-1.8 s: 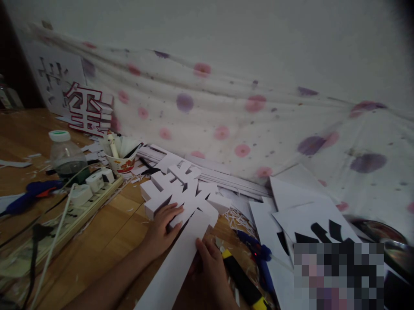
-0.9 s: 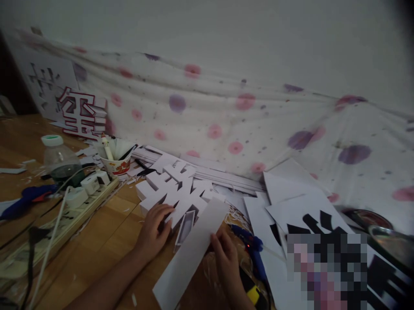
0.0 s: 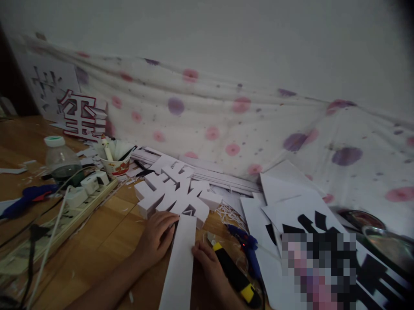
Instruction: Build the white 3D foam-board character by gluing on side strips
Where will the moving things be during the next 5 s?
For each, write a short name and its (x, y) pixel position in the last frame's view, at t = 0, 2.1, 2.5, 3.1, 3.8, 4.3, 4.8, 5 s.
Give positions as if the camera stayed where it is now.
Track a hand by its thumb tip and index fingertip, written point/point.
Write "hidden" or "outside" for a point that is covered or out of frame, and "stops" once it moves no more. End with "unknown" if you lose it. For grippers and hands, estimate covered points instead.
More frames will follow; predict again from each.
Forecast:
white 3D foam-board character: (177, 192) (174, 193) (177, 174) (162, 195) (162, 204) stops
long white foam-board strip: (179, 265) hidden (231, 259) (188, 287) (168, 299) (165, 286) (166, 291) (167, 291)
left hand: (171, 227)/(181, 219) (200, 222)/(210, 209) (192, 180)/(192, 161) (152, 214)/(131, 197) (148, 232)/(138, 216) (147, 235)/(136, 218) (142, 239)/(136, 219) (142, 239)/(137, 220)

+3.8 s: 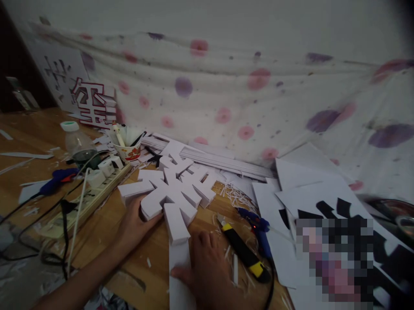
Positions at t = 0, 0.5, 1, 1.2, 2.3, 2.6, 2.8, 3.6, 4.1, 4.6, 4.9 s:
long white foam-board strip: (180, 267) (178, 257) (179, 260) (180, 261) (180, 264) (178, 263) (177, 262) (183, 257) stops
left hand: (160, 211)/(150, 196) (159, 213)/(149, 198) (155, 216)/(148, 199) (155, 216)/(149, 200) (151, 219)/(144, 205) (151, 221)/(143, 202) (157, 227)/(160, 208) (171, 234)/(178, 222) (172, 236)/(176, 224) (172, 220)/(176, 214) (165, 175)/(168, 173)
right hand: (173, 272)/(189, 240) (179, 280)/(184, 252) (177, 273)/(182, 249) (181, 283)/(185, 249) (175, 278)/(183, 247) (170, 279)/(183, 252) (171, 283)/(183, 252) (200, 262)/(191, 246) (189, 200)/(187, 207) (185, 185)/(183, 194) (194, 191)/(192, 196)

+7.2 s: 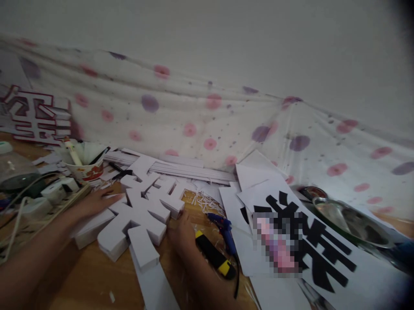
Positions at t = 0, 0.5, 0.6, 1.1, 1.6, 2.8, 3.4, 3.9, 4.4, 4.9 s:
white 3D foam-board character: (136, 205) (136, 206) (136, 206) (138, 206) (138, 207) (144, 207) (144, 207) (144, 207) (143, 202) (141, 206)
long white foam-board strip: (154, 281) (154, 281) (154, 281) (154, 281) (154, 281) (166, 283) (168, 271) (168, 274) (166, 269) (160, 277)
right hand: (170, 225)/(177, 213) (172, 217)/(186, 198) (172, 215)/(185, 196) (173, 213)/(178, 202) (175, 213)/(178, 204) outside/(175, 287) (176, 290)/(174, 264) (175, 298)/(174, 268) (170, 287)/(170, 260) (163, 290)/(165, 262)

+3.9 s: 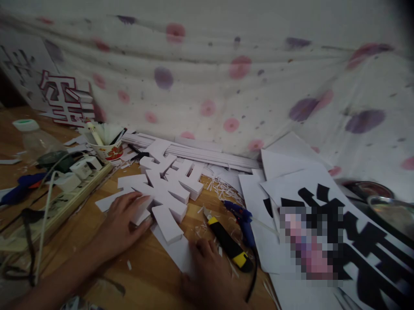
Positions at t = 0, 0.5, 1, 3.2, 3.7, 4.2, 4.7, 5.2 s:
long white foam-board strip: (180, 252) (179, 248) (173, 253) (183, 263) stops
red pencil: hidden hidden hidden hidden (202, 224) (201, 222) (194, 229) (193, 229)
left hand: (149, 219)/(149, 197) (142, 213)/(130, 196) (145, 225)/(151, 210) (159, 227)/(168, 215) (167, 232)/(171, 214) (162, 234)/(168, 213) (165, 232)/(169, 214) unknown
right hand: (187, 276)/(187, 248) (182, 265)/(183, 240) (176, 266)/(178, 241) unknown

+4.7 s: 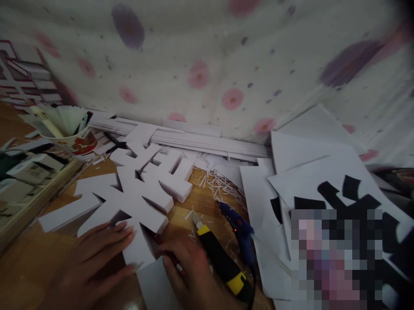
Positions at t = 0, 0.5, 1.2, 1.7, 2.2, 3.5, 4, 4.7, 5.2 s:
red pencil: (169, 256) (168, 256) (170, 255) (169, 251) (179, 271) (165, 284) (181, 273) outside (130, 291)
right hand: (167, 260)/(157, 252) (165, 259)/(156, 252) (171, 263)/(162, 265) (166, 258)/(160, 263) (180, 275)/(183, 295) (175, 280)/(173, 293) (189, 268)/(189, 278) outside outside

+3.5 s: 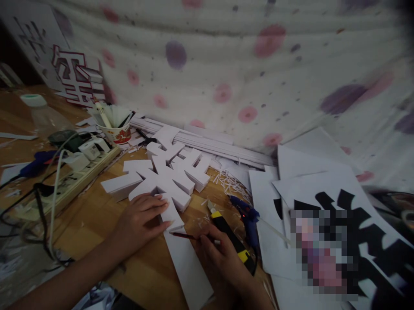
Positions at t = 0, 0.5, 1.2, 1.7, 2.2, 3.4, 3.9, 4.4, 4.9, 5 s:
red pencil: (193, 238) (203, 234) (185, 256) (164, 242) (157, 224) (163, 221) (159, 219) (162, 224) (173, 249) (174, 249)
left hand: (167, 220)/(171, 206) (168, 221)/(171, 206) (156, 205)/(169, 205) (150, 205)/(166, 209) stops
right hand: (201, 235)/(198, 245) (211, 230)/(208, 240) (199, 269)/(188, 257) (168, 265)/(157, 258) (158, 248)/(151, 238) (153, 243)/(153, 233) (143, 241)/(147, 226) (164, 252)/(159, 240) (194, 288)/(173, 260) (195, 287)/(174, 262)

